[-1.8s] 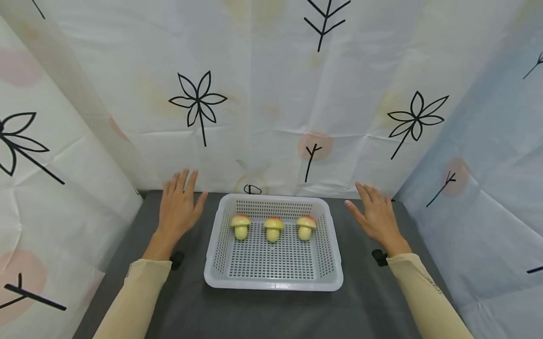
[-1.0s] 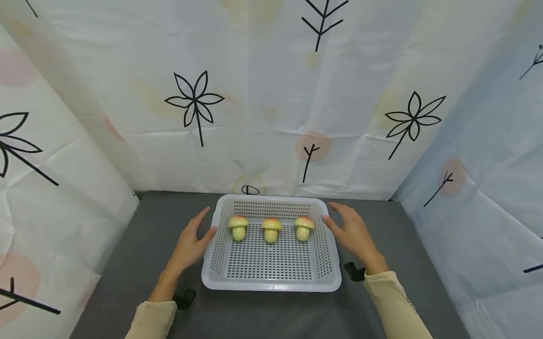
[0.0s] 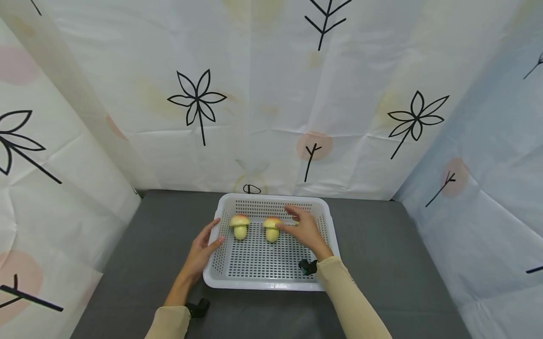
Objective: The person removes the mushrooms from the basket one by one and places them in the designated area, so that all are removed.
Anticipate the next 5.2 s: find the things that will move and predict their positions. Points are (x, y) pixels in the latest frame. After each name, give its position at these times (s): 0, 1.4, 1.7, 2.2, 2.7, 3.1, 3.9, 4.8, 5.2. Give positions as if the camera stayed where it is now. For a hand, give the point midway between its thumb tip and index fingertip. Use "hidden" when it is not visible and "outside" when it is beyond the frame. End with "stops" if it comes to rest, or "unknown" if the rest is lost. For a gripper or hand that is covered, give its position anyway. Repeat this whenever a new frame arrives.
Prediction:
yellow toy mushroom with reddish cap: (272, 229) (272, 228) (272, 229) (270, 230) (269, 226) (273, 219) (288, 217) (340, 211) (350, 213)
right hand: (280, 217) (268, 227) (268, 226) (269, 223) (270, 219) (275, 213) (292, 211) (346, 206) (357, 208)

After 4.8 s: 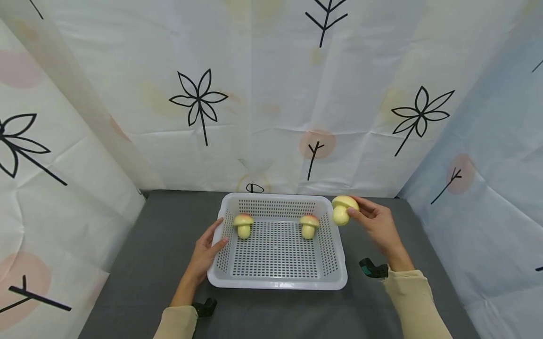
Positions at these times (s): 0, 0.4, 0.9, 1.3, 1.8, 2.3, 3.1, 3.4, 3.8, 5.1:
yellow toy mushroom with reddish cap: (343, 210) (354, 211) (357, 219) (354, 225) (350, 230) stops
right hand: (350, 204) (360, 206) (363, 212) (358, 218) (354, 223) (355, 224) (356, 224) (358, 222) (358, 214) (300, 206)

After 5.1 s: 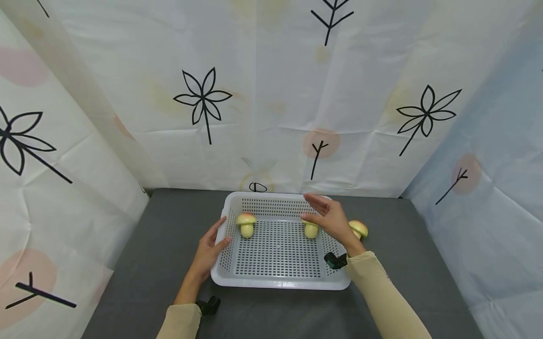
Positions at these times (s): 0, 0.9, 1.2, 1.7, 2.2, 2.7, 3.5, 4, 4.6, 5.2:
yellow toy mushroom with reddish cap: (247, 224) (247, 224) (247, 224) (247, 224) (247, 224) (246, 227) (248, 229) (253, 223) (260, 217) (282, 213)
right hand: (303, 206) (261, 213) (254, 213) (248, 216) (246, 219) (242, 223) (244, 221) (251, 216) (258, 211) (282, 208)

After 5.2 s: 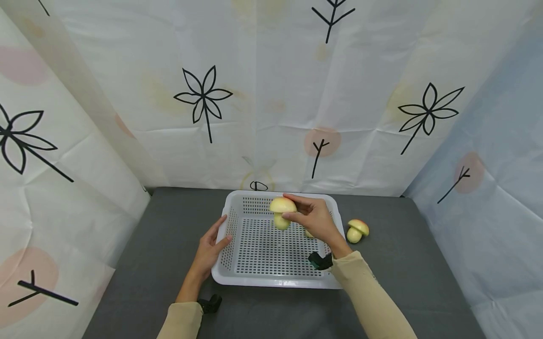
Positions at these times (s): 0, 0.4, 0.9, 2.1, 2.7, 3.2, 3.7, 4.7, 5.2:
yellow toy mushroom with reddish cap: (283, 212) (303, 213) (332, 211) (380, 223) (381, 232) stops
right hand: (282, 207) (304, 207) (336, 206) (388, 218) (387, 226) (385, 228) (386, 228) (390, 224) (385, 216)

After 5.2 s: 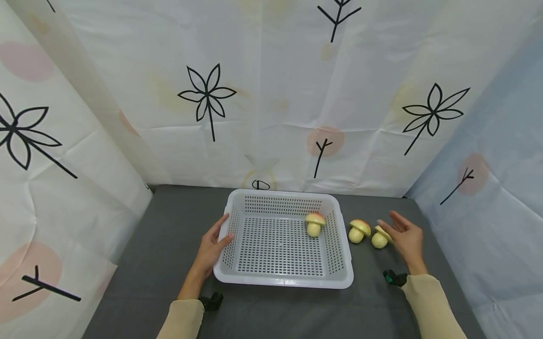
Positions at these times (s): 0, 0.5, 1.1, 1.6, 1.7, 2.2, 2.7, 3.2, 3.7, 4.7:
yellow toy mushroom with reddish cap: (315, 224) (315, 224) (315, 224) (315, 224) (315, 224) (315, 224) (315, 224) (312, 224) (308, 226) (303, 232)
right hand: (387, 217) (371, 207) (346, 198) (319, 202) (316, 203) (311, 207) (309, 211) (309, 215) (307, 218) (302, 225)

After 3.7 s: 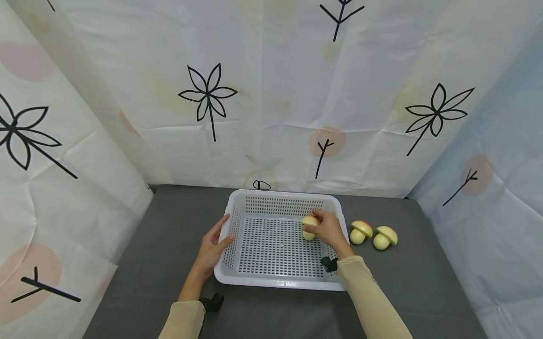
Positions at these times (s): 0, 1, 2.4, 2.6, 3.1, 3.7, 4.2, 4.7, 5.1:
yellow toy mushroom with reddish cap: (310, 227) (304, 233) (300, 223) (301, 219) (309, 213) (331, 213) (358, 220) (376, 234) (371, 250)
right hand: (308, 219) (303, 226) (302, 216) (303, 213) (312, 208) (337, 207) (366, 215) (384, 231) (378, 244)

